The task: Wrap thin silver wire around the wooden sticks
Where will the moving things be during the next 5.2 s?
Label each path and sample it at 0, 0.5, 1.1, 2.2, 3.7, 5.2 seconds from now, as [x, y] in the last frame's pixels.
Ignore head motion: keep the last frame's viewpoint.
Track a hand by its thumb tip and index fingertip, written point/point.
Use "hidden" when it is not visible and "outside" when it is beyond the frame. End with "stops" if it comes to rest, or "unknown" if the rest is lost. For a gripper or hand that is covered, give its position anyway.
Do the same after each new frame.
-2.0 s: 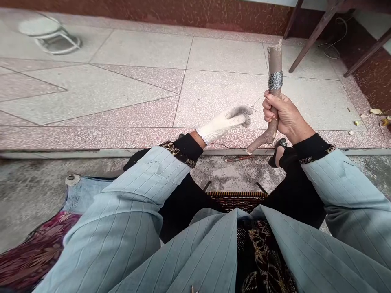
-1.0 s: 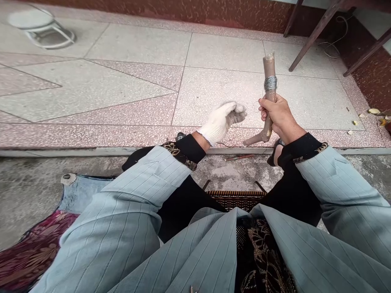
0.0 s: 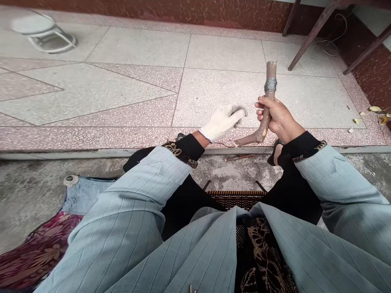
bent wooden stick: [269, 103] [267, 97] [276, 92] [287, 93] [268, 100] [263, 103]
thin silver wire: [270, 85] [267, 82] [275, 78] [294, 75] [269, 85] [263, 89]
left hand: [245, 112]/[248, 116] [244, 107]/[245, 121] [245, 122]/[245, 107] [220, 105]/[224, 107] [241, 118]/[249, 119] [239, 107]/[242, 106]
right hand: [256, 99]/[263, 99] [253, 103]/[258, 95] [261, 98]/[267, 87] [274, 89]/[282, 91] [254, 104]/[261, 100] [249, 105]/[257, 102]

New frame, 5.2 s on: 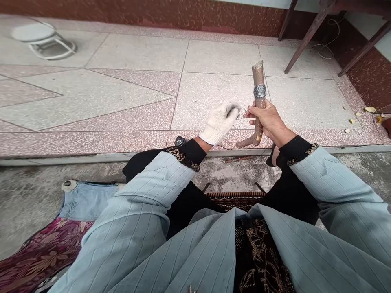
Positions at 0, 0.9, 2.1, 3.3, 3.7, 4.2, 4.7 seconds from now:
bent wooden stick: [260, 106] [254, 110] [263, 106] [271, 104] [261, 110] [267, 108] [279, 103]
thin silver wire: [259, 92] [248, 98] [262, 90] [275, 87] [262, 93] [271, 90] [283, 87]
left hand: [236, 109]/[239, 109] [239, 101]/[237, 107] [238, 103]/[237, 111] [234, 107]/[234, 103] [240, 114]/[241, 98] [239, 116]/[240, 112] [238, 121]/[240, 124]
right hand: [246, 108]/[254, 105] [241, 118]/[247, 112] [250, 108]/[255, 104] [258, 102]/[265, 100] [248, 110]/[254, 106] [257, 102]/[262, 101] [268, 100]/[274, 98]

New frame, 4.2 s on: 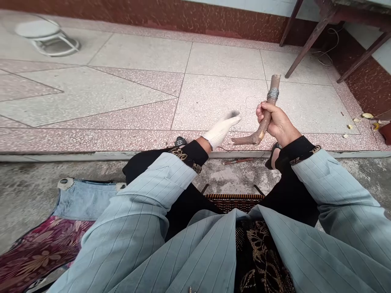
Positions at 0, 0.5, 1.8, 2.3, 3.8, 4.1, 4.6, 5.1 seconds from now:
bent wooden stick: [269, 111] [280, 106] [303, 101] [281, 106] [253, 108] [260, 106] [253, 112] [254, 113]
thin silver wire: [273, 94] [285, 91] [311, 87] [285, 92] [250, 99] [258, 96] [251, 100] [252, 103]
left hand: [241, 118]/[241, 114] [239, 123]/[242, 126] [213, 117]/[216, 119] [231, 119]/[237, 118] [252, 128]/[249, 131] [241, 118]/[238, 121] [238, 113]/[236, 115] [232, 105]/[231, 112]
right hand: [259, 105]/[264, 104] [269, 104]/[275, 101] [288, 100]/[297, 98] [267, 107]/[274, 103] [242, 114]/[246, 103] [245, 111]/[250, 102] [240, 118]/[246, 113] [244, 125]/[250, 116]

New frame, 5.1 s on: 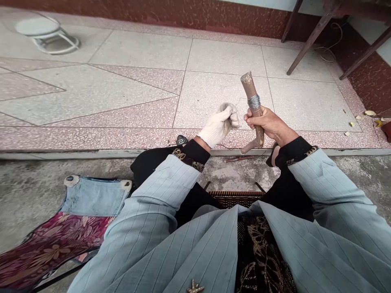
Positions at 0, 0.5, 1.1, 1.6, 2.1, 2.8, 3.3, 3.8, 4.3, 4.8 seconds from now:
bent wooden stick: [256, 112] [256, 117] [263, 109] [268, 108] [269, 106] [267, 110] [262, 118] [264, 108] [269, 105] [275, 102]
thin silver wire: [254, 102] [252, 104] [263, 96] [265, 96] [269, 94] [269, 95] [263, 102] [266, 95] [274, 91] [279, 89]
left hand: [234, 103]/[233, 111] [236, 104]/[234, 111] [236, 106]/[235, 112] [234, 112]/[233, 109] [239, 122]/[239, 121] [242, 123]/[242, 122] [238, 120]/[239, 117] [240, 118]/[239, 106] [245, 119]/[245, 114] [243, 120]/[247, 114]
right hand: [246, 123]/[251, 115] [245, 122]/[248, 117] [252, 110]/[256, 110] [255, 114]/[262, 110] [255, 106]/[262, 107] [258, 102]/[262, 106] [252, 110]/[256, 112] [251, 112]/[258, 108] [256, 105]/[262, 103] [259, 101]/[264, 98]

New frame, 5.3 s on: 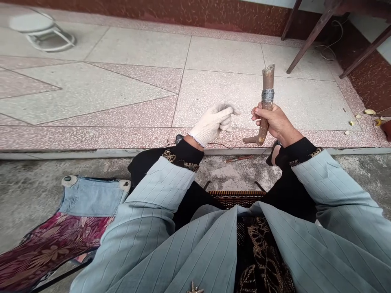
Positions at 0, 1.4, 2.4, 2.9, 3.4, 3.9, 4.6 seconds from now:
bent wooden stick: [266, 107] [248, 135] [248, 124] [254, 117] [260, 104] [279, 96] [284, 110]
thin silver wire: [268, 95] [243, 129] [249, 122] [257, 112] [263, 98] [282, 83] [279, 98]
right hand: [253, 110]/[259, 108] [244, 148]/[244, 142] [245, 122]/[246, 119] [257, 104]/[258, 106] [247, 110]/[252, 111] [270, 94]/[269, 95] [279, 103]/[273, 106]

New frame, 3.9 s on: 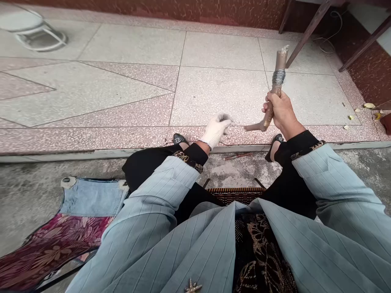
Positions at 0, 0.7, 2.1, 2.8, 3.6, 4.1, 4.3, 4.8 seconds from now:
bent wooden stick: [276, 91] [280, 105] [264, 130] [255, 119] [260, 109] [256, 113] [256, 111] [257, 118]
thin silver wire: [279, 77] [275, 93] [257, 128] [247, 113] [258, 95] [254, 106] [255, 103] [257, 104]
left hand: [232, 122]/[231, 121] [225, 126]/[227, 122] [239, 130]/[238, 133] [246, 122]/[245, 129] [244, 114]/[248, 119] [249, 130]/[249, 133] [253, 131]/[251, 133] [238, 119]/[236, 121]
right hand: [267, 89]/[266, 91] [275, 98]/[270, 101] [263, 125]/[264, 137] [251, 107]/[254, 121] [249, 107]/[256, 110] [249, 122]/[251, 120] [248, 120]/[252, 119] [247, 113]/[253, 115]

